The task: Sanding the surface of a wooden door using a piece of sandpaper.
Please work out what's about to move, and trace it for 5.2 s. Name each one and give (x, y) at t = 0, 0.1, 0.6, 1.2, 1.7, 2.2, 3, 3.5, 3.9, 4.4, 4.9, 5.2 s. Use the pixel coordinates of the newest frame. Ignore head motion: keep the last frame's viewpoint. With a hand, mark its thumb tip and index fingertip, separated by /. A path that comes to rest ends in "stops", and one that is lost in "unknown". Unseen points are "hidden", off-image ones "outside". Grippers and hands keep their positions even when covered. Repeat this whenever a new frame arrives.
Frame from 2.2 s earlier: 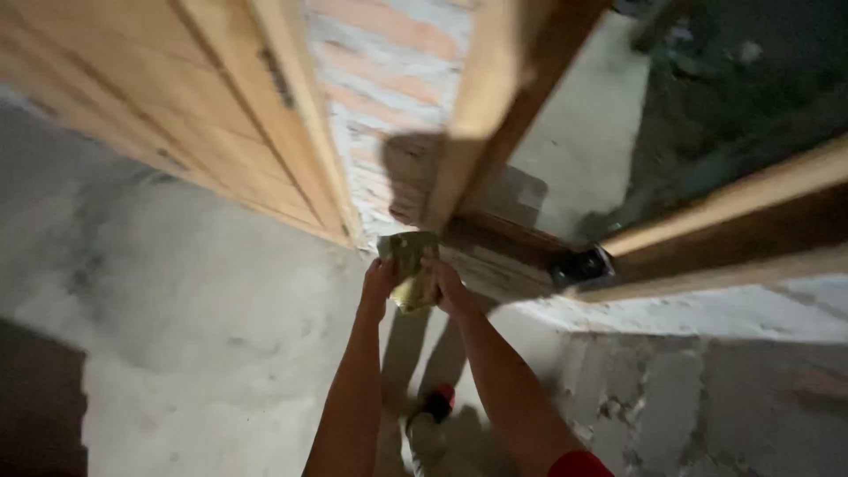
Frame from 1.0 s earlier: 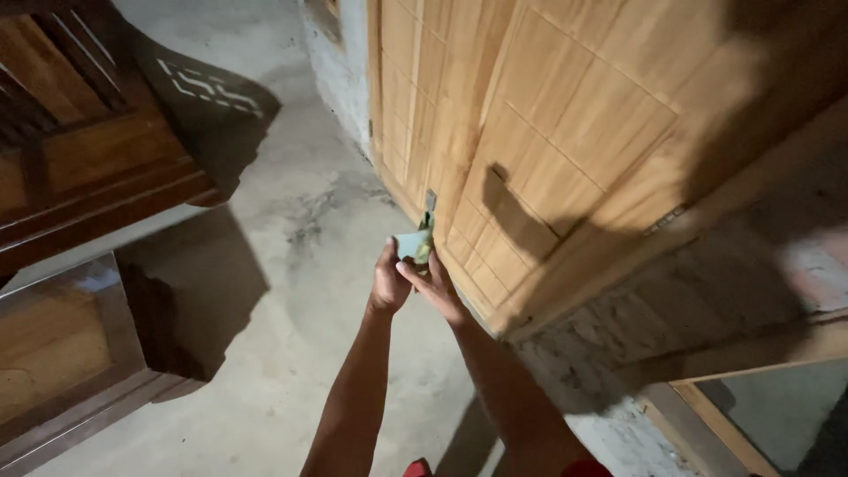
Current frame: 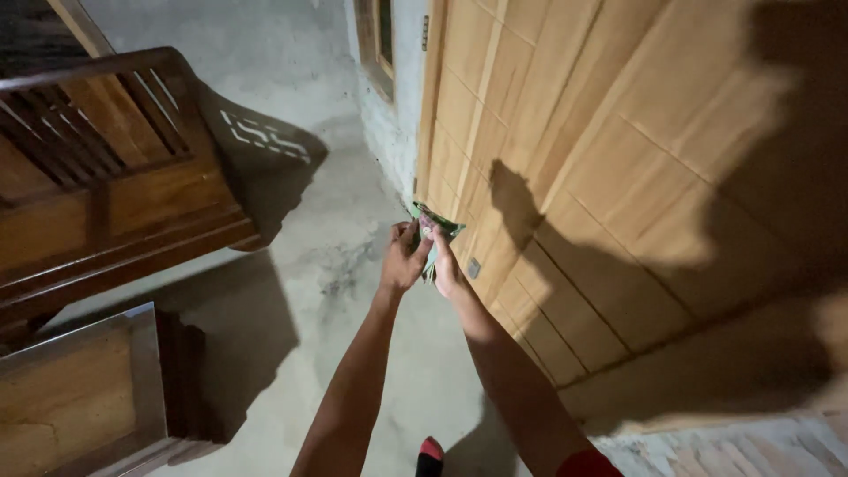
green folded sandpaper: (435, 232) (426, 223) (424, 196) (466, 176) (546, 179) (599, 188) (564, 108) (560, 106) (539, 121) (540, 119) (577, 112) (574, 100)
left hand: (430, 238)/(418, 221) (422, 226)/(410, 207) (412, 188)/(405, 182) (463, 165)/(465, 163) (541, 180)/(545, 181) (549, 133)/(562, 117) (538, 108)/(548, 87) (533, 102)/(544, 83) (529, 102)/(543, 87) (527, 108)/(544, 94) stops
right hand: (440, 229)/(423, 222) (433, 219)/(415, 221) (432, 177)/(420, 188) (474, 162)/(469, 167) (561, 176)/(563, 171) (588, 183)/(596, 187) (539, 114)/(565, 88) (533, 102)/(562, 89) (515, 116)/(542, 105) (518, 114)/(546, 106) (554, 118)/(577, 95) (555, 105)/(573, 80)

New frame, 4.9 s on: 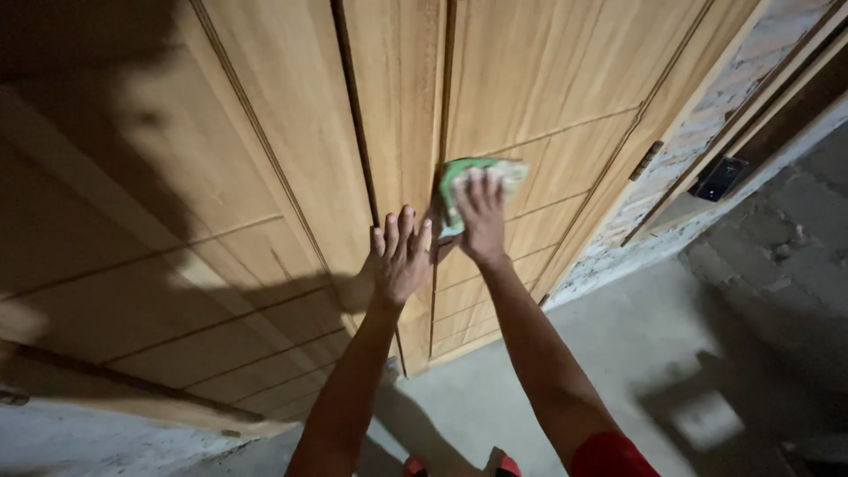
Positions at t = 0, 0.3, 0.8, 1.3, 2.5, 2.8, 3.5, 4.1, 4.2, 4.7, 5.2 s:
green folded sandpaper: (476, 187) (478, 184) (552, 162) (548, 165) (529, 176) (582, 155) (521, 174) (604, 147) (581, 156) (607, 146) (643, 136)
left hand: (426, 239)/(425, 217) (433, 241)/(428, 212) (464, 215)/(465, 179) (483, 199)/(476, 166) (499, 198)/(490, 181) (483, 199)/(480, 181) (499, 194)/(483, 168) (517, 184)/(517, 158) (532, 183)/(535, 154) (549, 176)/(560, 144) (550, 172)/(556, 143)
right hand: (456, 213)/(456, 177) (455, 208)/(456, 175) (519, 176)/(530, 144) (526, 197)/(526, 151) (512, 202)/(510, 166) (557, 171)/(567, 141) (494, 200)/(494, 164) (577, 168)/(591, 125) (562, 179)/(559, 145) (576, 175)/(587, 133) (620, 159)/(633, 115)

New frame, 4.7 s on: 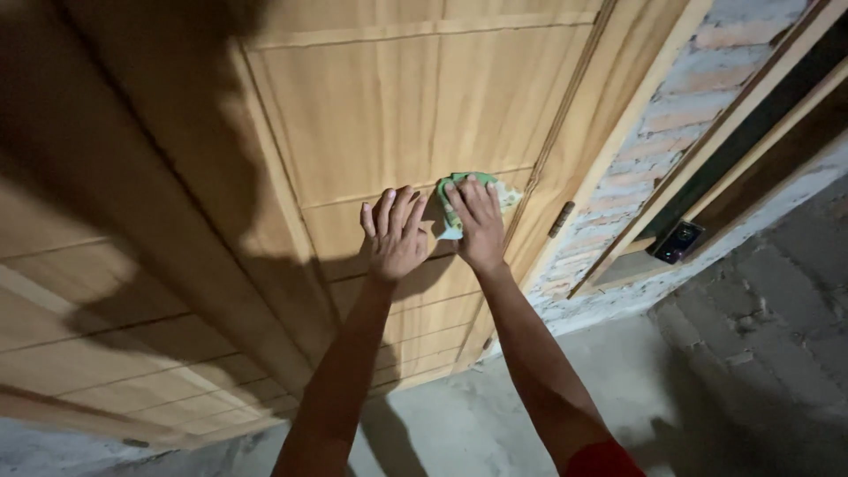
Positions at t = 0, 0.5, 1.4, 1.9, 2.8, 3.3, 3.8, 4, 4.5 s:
green folded sandpaper: (474, 200) (515, 193) (514, 197) (491, 202) (510, 199) (473, 232) (463, 215) (450, 217) (399, 238)
left hand: (416, 225)/(420, 194) (414, 222)/(416, 193) (414, 221)/(413, 194) (414, 225)/(412, 198) (409, 222)/(406, 196) (414, 223)/(412, 196) (422, 230)/(417, 202) (428, 237)/(420, 204) (356, 245)/(354, 223)
right hand: (448, 227)/(449, 186) (498, 214)/(502, 171) (485, 216)/(498, 179) (455, 229)/(481, 183) (496, 222)/(516, 178) (457, 245)/(451, 218) (437, 241)/(453, 196) (427, 245)/(437, 201) (364, 271)/(374, 224)

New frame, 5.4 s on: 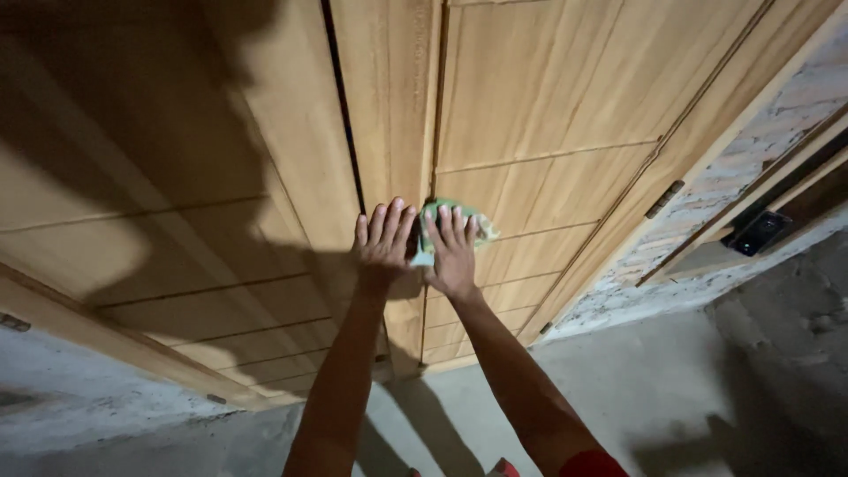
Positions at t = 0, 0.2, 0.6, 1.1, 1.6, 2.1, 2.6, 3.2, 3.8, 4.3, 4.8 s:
green folded sandpaper: (450, 229) (457, 202) (450, 227) (451, 253) (469, 204) (469, 212) (458, 254) (453, 234) (439, 225) (438, 205) (439, 203)
left hand: (415, 234)/(410, 207) (411, 239)/(408, 215) (415, 244)/(412, 214) (413, 239)/(411, 211) (419, 236)/(414, 210) (426, 236)/(416, 214) (429, 238)/(420, 217) (430, 241)/(421, 216) (417, 257)/(413, 238) (380, 231)/(366, 206) (381, 232)/(367, 207)
right hand: (418, 256)/(429, 210) (417, 228)/(434, 182) (416, 252)/(430, 208) (429, 278)/(427, 241) (453, 224)/(451, 190) (467, 223)/(472, 197) (458, 271)/(453, 239) (445, 257)/(451, 222) (432, 249)/(435, 216) (424, 228)/(424, 208) (428, 229)/(426, 209)

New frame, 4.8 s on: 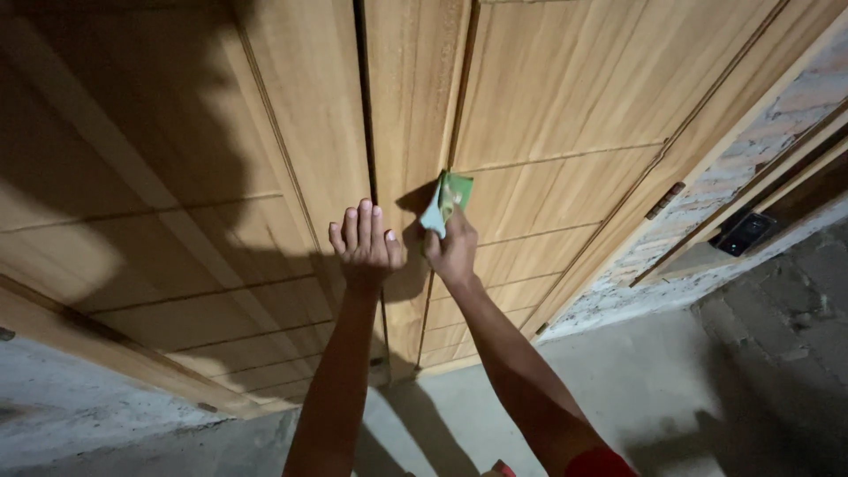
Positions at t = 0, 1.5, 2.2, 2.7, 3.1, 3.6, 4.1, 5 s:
green folded sandpaper: (447, 201) (413, 218) (413, 235) (413, 207) (420, 236) (425, 221) (424, 206) (407, 245)
left hand: (388, 231)/(373, 206) (389, 244)/(378, 216) (374, 246)/(373, 227) (405, 228)/(395, 203) (411, 260)/(407, 237) (419, 245)/(414, 221) (414, 241)/(410, 210) (372, 279)/(372, 250)
right hand: (436, 228)/(433, 207) (408, 244)/(390, 216) (420, 269)/(396, 240) (415, 239)/(400, 215) (424, 272)/(407, 247) (430, 257)/(413, 234) (415, 243)/(408, 219) (403, 272)/(416, 234)

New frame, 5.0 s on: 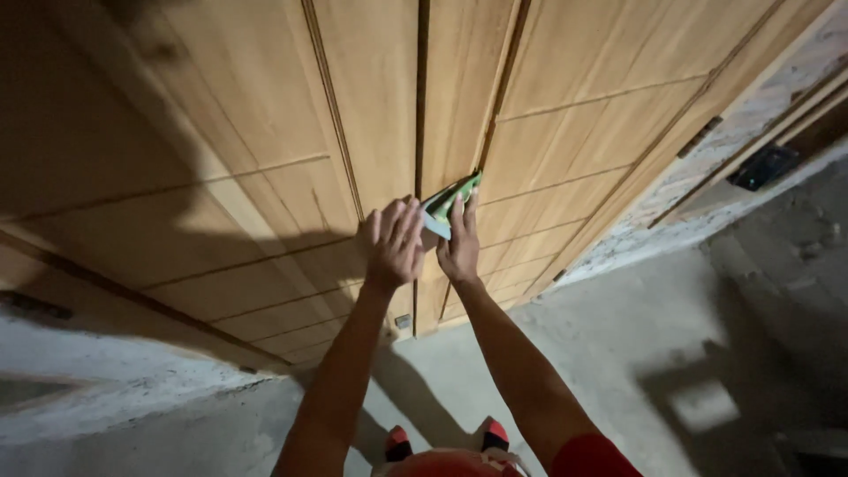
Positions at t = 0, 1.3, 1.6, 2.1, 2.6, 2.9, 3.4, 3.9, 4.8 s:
green folded sandpaper: (450, 204) (436, 212) (442, 208) (439, 186) (440, 174) (433, 214) (483, 208) (498, 205) (524, 204)
left hand: (418, 241)/(419, 211) (399, 240)/(402, 207) (402, 242)/(403, 208) (403, 240)/(402, 206) (401, 238)/(401, 206) (411, 237)/(401, 205) (435, 239)/(442, 209) (474, 240)/(482, 203) (498, 224)/(494, 202)
right hand: (446, 232)/(461, 191) (404, 236)/(435, 203) (415, 232)/(448, 198) (408, 211)/(436, 177) (411, 200)/(445, 163) (419, 241)/(432, 202) (500, 224)/(492, 194) (509, 225)/(495, 195) (532, 223)/(528, 188)

